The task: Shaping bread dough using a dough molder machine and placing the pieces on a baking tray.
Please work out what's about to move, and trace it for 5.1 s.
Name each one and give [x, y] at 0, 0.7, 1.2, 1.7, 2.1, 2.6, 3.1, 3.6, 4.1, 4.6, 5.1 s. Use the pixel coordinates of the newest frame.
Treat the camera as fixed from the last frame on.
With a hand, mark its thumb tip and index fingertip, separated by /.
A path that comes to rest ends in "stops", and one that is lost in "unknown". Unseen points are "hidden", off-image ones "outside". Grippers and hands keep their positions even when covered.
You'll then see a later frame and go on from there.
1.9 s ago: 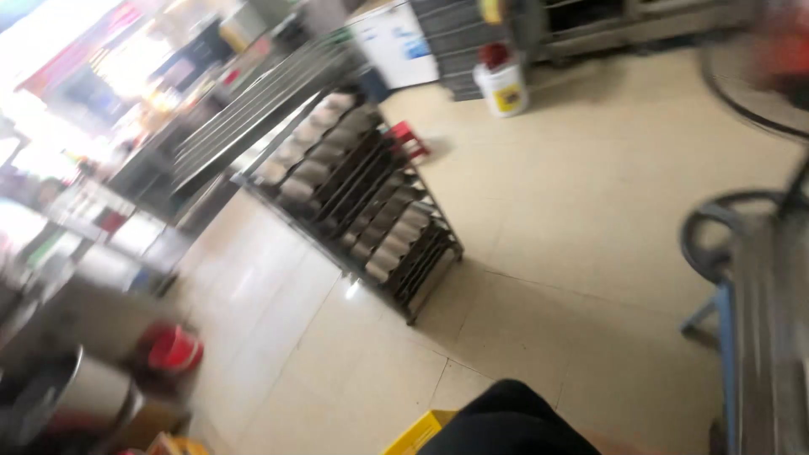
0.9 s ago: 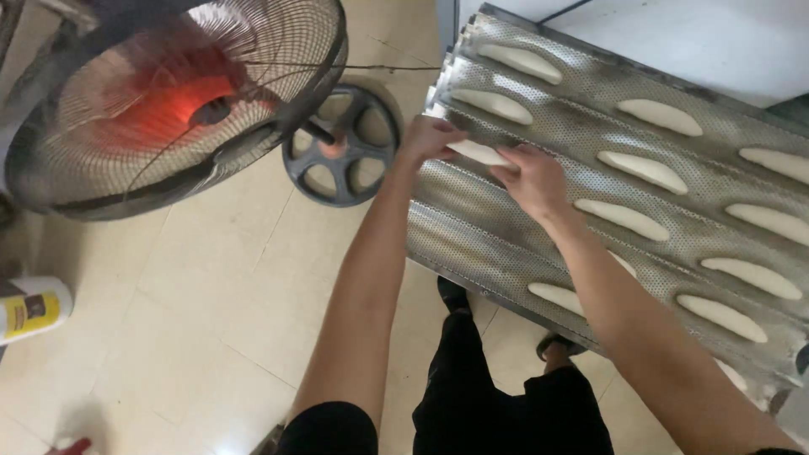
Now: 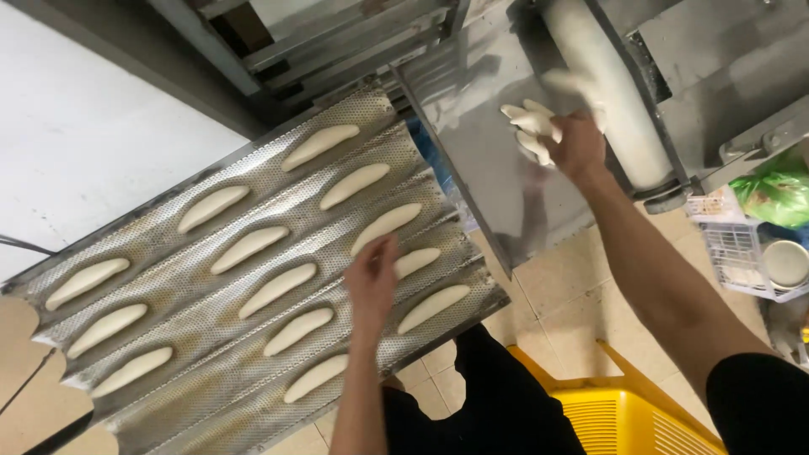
shaped dough log: [536, 124] [275, 358] [164, 401] [161, 407] [161, 407] [161, 407] [161, 407] [161, 407] hidden hidden hidden
shaped dough log: hidden hidden hidden [543, 101] [548, 100] [390, 316] outside outside hidden hidden hidden
left hand: [392, 247]/[392, 237] [240, 364]/[257, 348] [136, 414]/[132, 416] unknown
right hand: [539, 140]/[548, 124] [278, 369]/[270, 347] [210, 392]/[199, 378] [557, 117]/[566, 109] [554, 106]/[570, 84] [400, 287]/[397, 311] outside outside outside outside outside

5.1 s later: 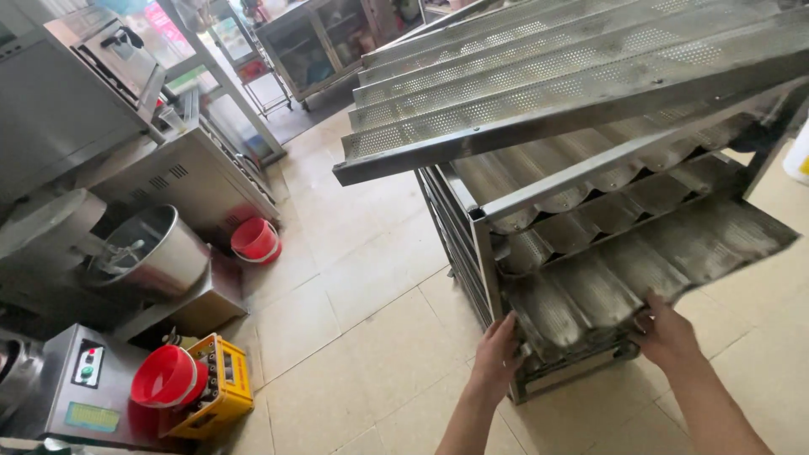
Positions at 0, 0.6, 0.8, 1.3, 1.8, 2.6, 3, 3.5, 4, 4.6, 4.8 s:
perforated metal baguette tray: [645, 276] outside outside outside outside outside stops
left hand: [508, 319]/[507, 320] [466, 340]/[463, 319] outside/[625, 443] outside outside unknown
right hand: [651, 296]/[642, 300] outside outside outside outside unknown

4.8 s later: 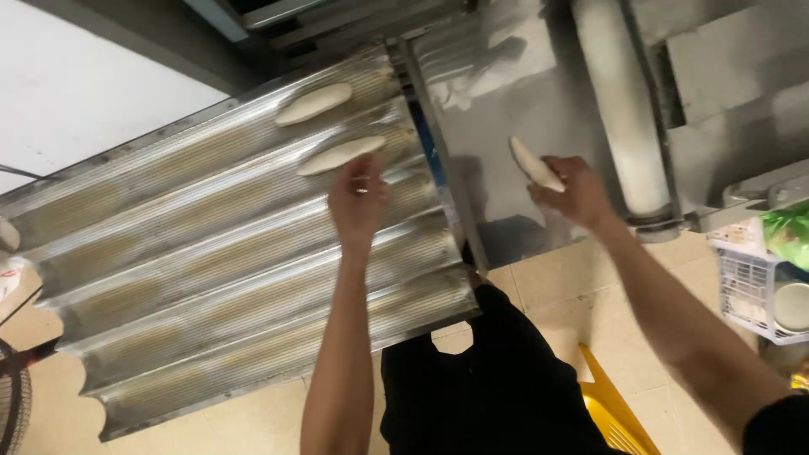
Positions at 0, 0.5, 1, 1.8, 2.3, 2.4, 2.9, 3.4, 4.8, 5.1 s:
shaped dough log: [535, 166] [463, 205] [380, 201] hidden hidden hidden hidden hidden hidden hidden
left hand: [377, 163]/[373, 158] [434, 198]/[449, 193] [347, 210]/[342, 218] outside outside outside outside outside outside outside
right hand: [534, 190]/[541, 163] [476, 229]/[458, 197] [408, 206]/[403, 188] outside outside outside outside outside outside outside

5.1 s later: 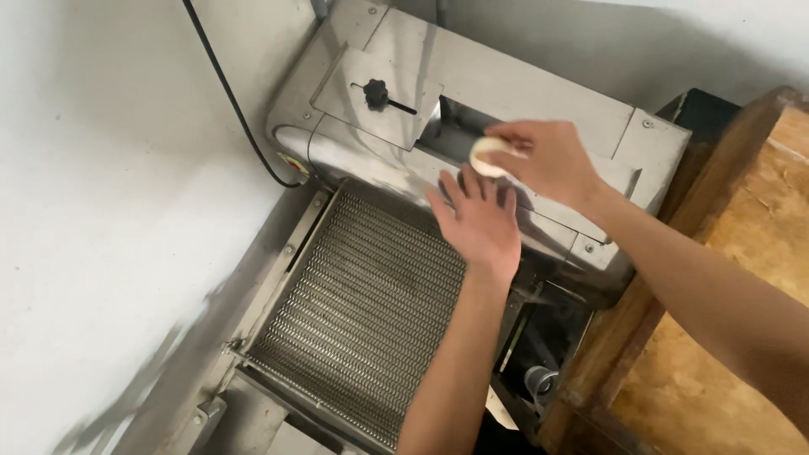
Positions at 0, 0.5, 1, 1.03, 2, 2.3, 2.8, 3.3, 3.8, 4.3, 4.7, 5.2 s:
round dough ball: hidden hidden outside outside [768, 315] [520, 295] [518, 234] [515, 180] hidden hidden hidden hidden
round dough ball: outside outside outside outside outside [525, 246] [497, 164] hidden hidden hidden hidden hidden
round dough ball: outside outside outside outside outside [505, 157] hidden hidden hidden hidden hidden hidden
left hand: [429, 196]/[453, 166] [725, 206]/[713, 179] outside outside outside [517, 249]/[525, 235] [467, 199]/[494, 183] [445, 195]/[473, 166] [407, 325]/[438, 301] outside outside outside
right hand: [482, 158]/[484, 132] [756, 155]/[744, 138] outside outside outside [500, 167]/[503, 137] [488, 172]/[488, 148] [511, 195]/[505, 165] [667, 187]/[649, 178] outside outside outside

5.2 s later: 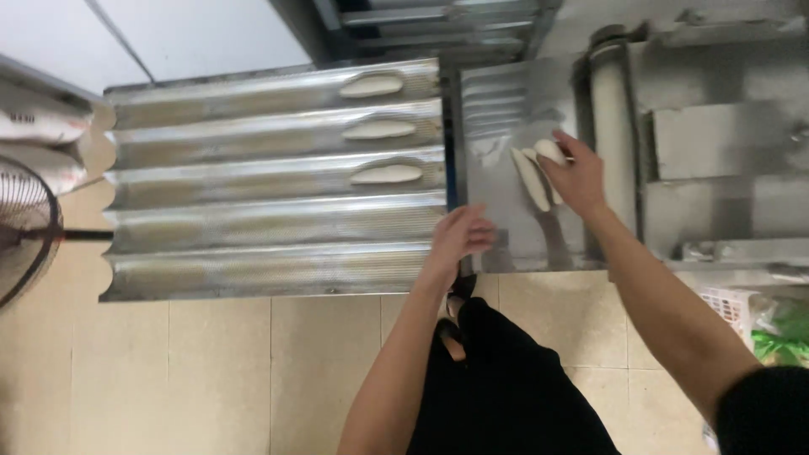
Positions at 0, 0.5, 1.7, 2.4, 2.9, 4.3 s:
shaped dough log: [551, 154] [381, 217] [391, 219] stops
shaped dough log: [545, 174] [545, 174] [272, 101] stops
shaped dough log: hidden hidden [444, 112] [564, 153] [455, 132] [281, 140]
shaped dough log: hidden hidden hidden [555, 164] hidden [550, 148]
left hand: [474, 206]/[481, 206] [365, 210]/[366, 210] [256, 94]/[257, 99] [408, 152]/[411, 153] [420, 131]/[432, 140] [473, 163]/[474, 157]
right hand: [542, 162]/[557, 134] [395, 224]/[391, 204] [271, 104]/[265, 83] [566, 170]/[591, 169] [454, 147]/[462, 120] [533, 153]/[549, 133]

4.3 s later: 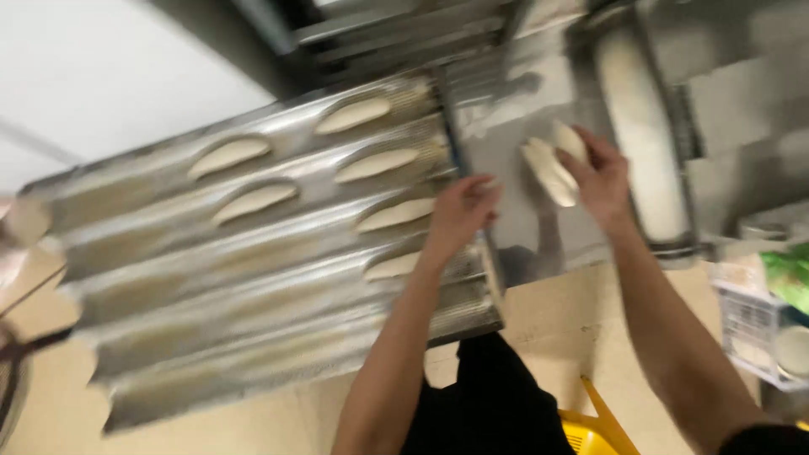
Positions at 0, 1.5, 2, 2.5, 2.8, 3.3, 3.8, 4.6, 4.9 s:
shaped dough log: [570, 144] [272, 250] [272, 250] [272, 250] [272, 250] [272, 250] [272, 250] hidden hidden
shaped dough log: [555, 164] [581, 170] [322, 297] [293, 300] [293, 300] [293, 300] [293, 300] hidden hidden
shaped dough log: [545, 174] [545, 174] [545, 174] [545, 174] [548, 170] [474, 293] [436, 317] hidden hidden
left hand: [497, 189]/[491, 177] [492, 216]/[481, 197] [296, 294]/[301, 288] [278, 289]/[249, 290] [415, 244]/[409, 230] [454, 293]/[457, 277] [405, 324]/[393, 323] outside outside
right hand: [556, 157]/[569, 130] [594, 167]/[570, 163] [324, 312]/[324, 284] [483, 195]/[488, 187] [551, 189]/[560, 170] [495, 312]/[479, 283] [497, 323]/[485, 303] outside outside

